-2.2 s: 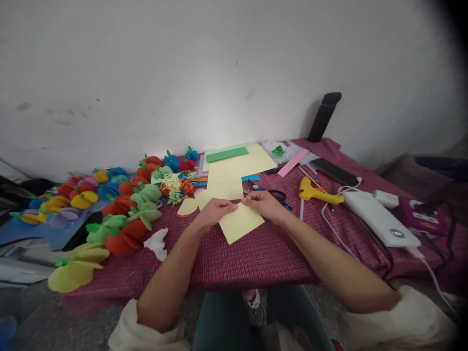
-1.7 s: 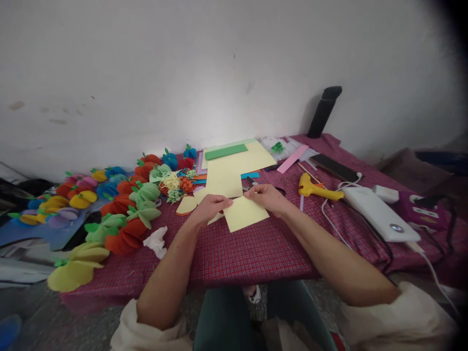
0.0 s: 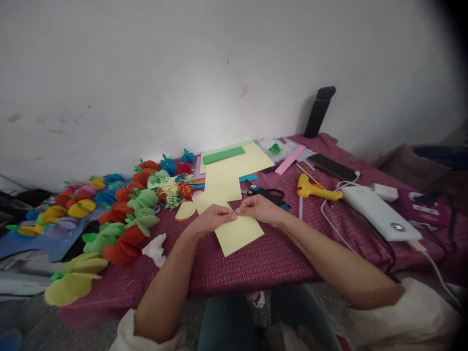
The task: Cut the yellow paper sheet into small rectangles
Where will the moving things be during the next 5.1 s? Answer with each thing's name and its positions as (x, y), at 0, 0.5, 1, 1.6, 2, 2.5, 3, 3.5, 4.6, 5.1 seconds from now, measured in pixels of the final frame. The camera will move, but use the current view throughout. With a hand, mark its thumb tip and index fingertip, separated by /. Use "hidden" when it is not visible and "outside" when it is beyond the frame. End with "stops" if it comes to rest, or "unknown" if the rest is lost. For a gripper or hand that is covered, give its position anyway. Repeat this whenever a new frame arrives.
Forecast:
folded yellow paper sheet: (238, 233) (235, 235) (236, 235) (246, 210) (245, 206) (238, 205) (230, 198) (227, 196) (237, 230) (242, 234)
left hand: (238, 217)/(237, 225) (234, 218)/(233, 225) (235, 219)/(233, 226) (214, 202)/(218, 206) (230, 208)/(235, 205) (226, 206)/(230, 201) (211, 189)/(215, 184) (218, 196)/(216, 186) (232, 218)/(228, 229) (234, 221)/(228, 232)
right hand: (236, 211)/(242, 216) (246, 206)/(251, 212) (240, 213)/(243, 218) (253, 195)/(255, 198) (248, 202)/(249, 205) (247, 209)/(248, 214) (244, 199)/(244, 193) (241, 213)/(240, 206) (244, 215)/(244, 219) (241, 220)/(242, 225)

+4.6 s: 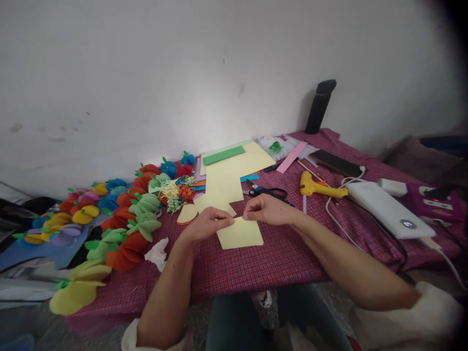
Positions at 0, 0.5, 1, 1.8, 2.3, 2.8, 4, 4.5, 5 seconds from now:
folded yellow paper sheet: (240, 233) (244, 237) (237, 248) (243, 241) (246, 242) (246, 242) (249, 240) (250, 239) hidden
black and blue utility knife: (256, 190) (256, 190) (256, 190) (256, 190) (270, 197) (277, 202) (296, 259) (300, 261) (304, 261)
left hand: (234, 221)/(231, 232) (236, 224)/(230, 235) (228, 233)/(227, 240) (224, 211)/(226, 203) (233, 261)/(250, 237) (241, 266)/(251, 243) (250, 254)/(260, 237) (254, 257)/(259, 232) unknown
right hand: (246, 217)/(247, 222) (243, 222)/(244, 227) (248, 221)/(245, 222) (254, 229)/(257, 233) (274, 208)/(273, 194) (282, 208)/(271, 201) (312, 277)/(292, 254) (310, 278)/(289, 257) (316, 278)/(295, 256)

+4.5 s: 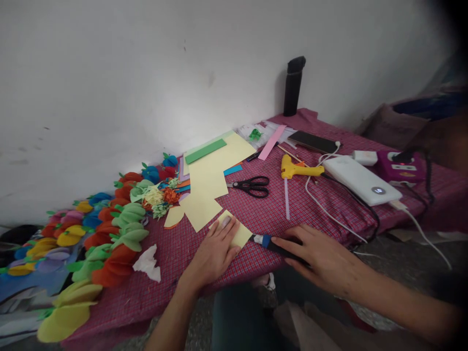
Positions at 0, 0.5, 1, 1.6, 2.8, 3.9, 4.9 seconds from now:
black and blue utility knife: (276, 246) (280, 245) (271, 241) (265, 238) (259, 232) (262, 228) (259, 227)
right hand: (292, 258)/(272, 242) (297, 257)/(277, 240) (287, 253)/(269, 237) (281, 249)/(264, 234) (272, 240)/(257, 226) (266, 237)/(256, 224) (267, 234)/(256, 221)

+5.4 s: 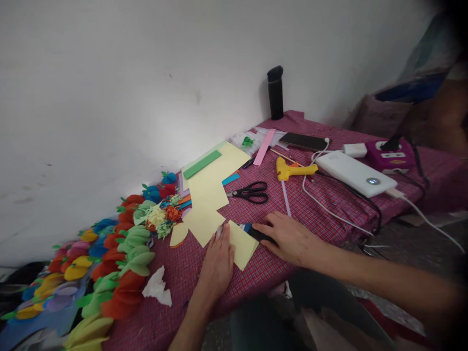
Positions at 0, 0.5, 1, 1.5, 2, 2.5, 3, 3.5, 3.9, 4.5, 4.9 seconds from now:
folded yellow paper sheet: hidden (240, 245) (240, 245) (239, 244) (237, 241) (237, 235) (214, 199) (237, 198) stops
black and blue utility knife: (257, 233) (255, 231) (255, 231) (260, 227) (255, 220) (260, 209) (270, 197) (265, 201) (258, 210) (256, 212) (252, 212)
right hand: (265, 240)/(254, 227) (262, 238)/(252, 226) (262, 238)/(252, 225) (273, 238)/(259, 222) (263, 229)/(254, 213) (268, 218)/(262, 204) (276, 209)/(274, 195) (271, 213)/(271, 198) (266, 222)/(264, 207) (264, 222)/(261, 210) (259, 221)/(256, 210)

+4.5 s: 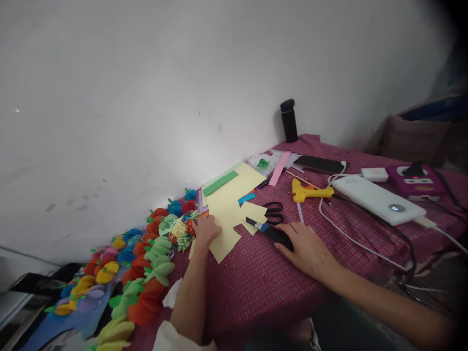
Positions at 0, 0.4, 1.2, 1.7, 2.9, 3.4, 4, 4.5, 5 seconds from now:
yellow paper sheet: (223, 241) (217, 242) (231, 227) (223, 236) (220, 237) (222, 252) (225, 256) (231, 258) (231, 238)
black and blue utility knife: (271, 232) (264, 232) hidden hidden hidden (241, 228) stops
left hand: (216, 228)/(214, 219) (216, 225)/(215, 218) (204, 221)/(201, 207) (229, 237)/(233, 233) (228, 235)/(226, 225) (237, 243)/(238, 247) (239, 245)/(238, 253) (243, 244)/(245, 257) (237, 243)/(242, 245)
right hand: (279, 243)/(276, 230) (274, 241)/(271, 230) (247, 226)/(251, 235) (249, 232)/(246, 234) (249, 233)/(247, 220) (247, 246)/(242, 228) (246, 249)/(242, 234) (245, 240)/(251, 246) (252, 221)/(256, 226)

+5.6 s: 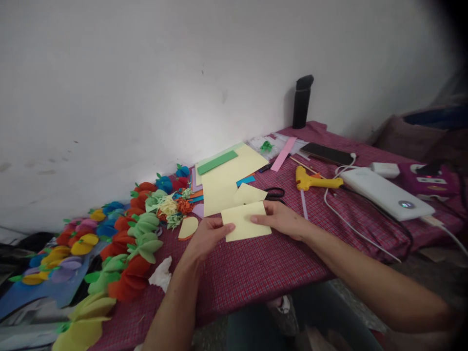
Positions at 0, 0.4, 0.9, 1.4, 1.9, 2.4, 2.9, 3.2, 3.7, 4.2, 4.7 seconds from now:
yellow paper sheet: (246, 221) (249, 234) (254, 240) (253, 242) (256, 253) (233, 248) (246, 268) (262, 271) (244, 276) (233, 267) (240, 250)
left hand: (235, 226)/(239, 225) (242, 230)/(244, 223) (236, 226)/(236, 232) (243, 225)/(246, 232) (247, 231)/(247, 241) (227, 231)/(226, 241) (249, 248)/(245, 258) (236, 251)/(233, 260) (244, 251)/(238, 259) (235, 235)/(226, 241) (208, 225)/(204, 215)
right hand: (253, 219)/(247, 214) (253, 217)/(255, 224) (253, 221)/(256, 227) (252, 223)/(253, 229) (250, 228)/(254, 235) (261, 208)/(261, 215) (251, 243)/(252, 249) (266, 244)/(266, 249) (254, 250)/(253, 255) (260, 260)/(264, 274) (261, 250)/(269, 257)

